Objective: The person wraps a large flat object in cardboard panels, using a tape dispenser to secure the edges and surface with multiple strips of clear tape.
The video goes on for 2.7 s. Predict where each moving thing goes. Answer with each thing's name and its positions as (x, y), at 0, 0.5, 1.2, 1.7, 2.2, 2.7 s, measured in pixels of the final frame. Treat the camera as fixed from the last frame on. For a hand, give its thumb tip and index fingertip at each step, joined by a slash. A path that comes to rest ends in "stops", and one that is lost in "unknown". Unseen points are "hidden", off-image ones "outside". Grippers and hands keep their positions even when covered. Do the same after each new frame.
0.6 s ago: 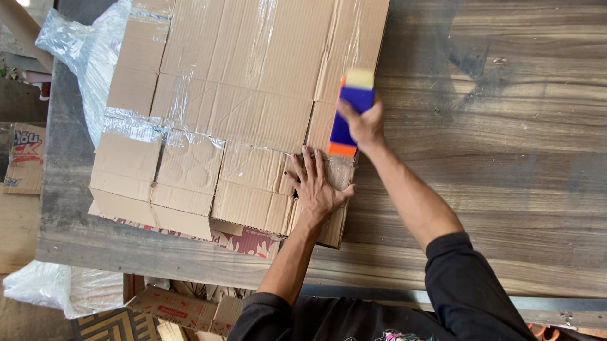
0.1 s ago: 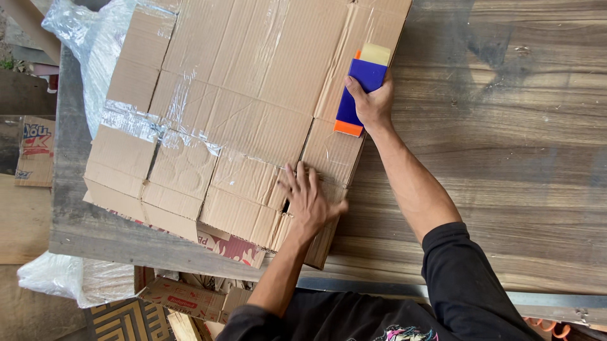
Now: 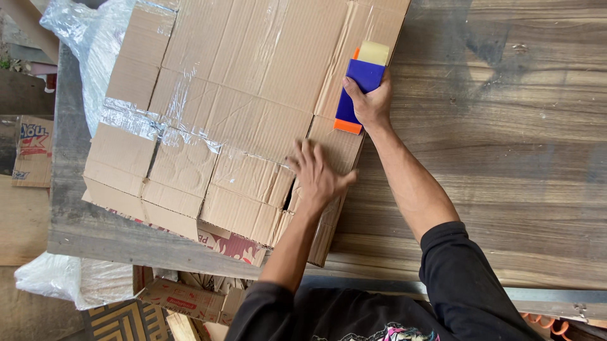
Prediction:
blue and orange tape dispenser: (361, 87) (357, 89) outside outside outside (355, 26)
large flat cardboard-wrapped package: (245, 100) (243, 95) (230, 98) (227, 95) (230, 97) (228, 101)
left hand: (358, 171)/(317, 146) (364, 161)/(320, 120) (362, 148)/(325, 111) (384, 89)/(344, 52) (380, 92)/(353, 55) (384, 89)/(362, 65)
right hand: (346, 78)/(364, 64) (341, 82)/(363, 76) outside outside (324, 26)/(349, 8) (353, 38)/(359, 47)

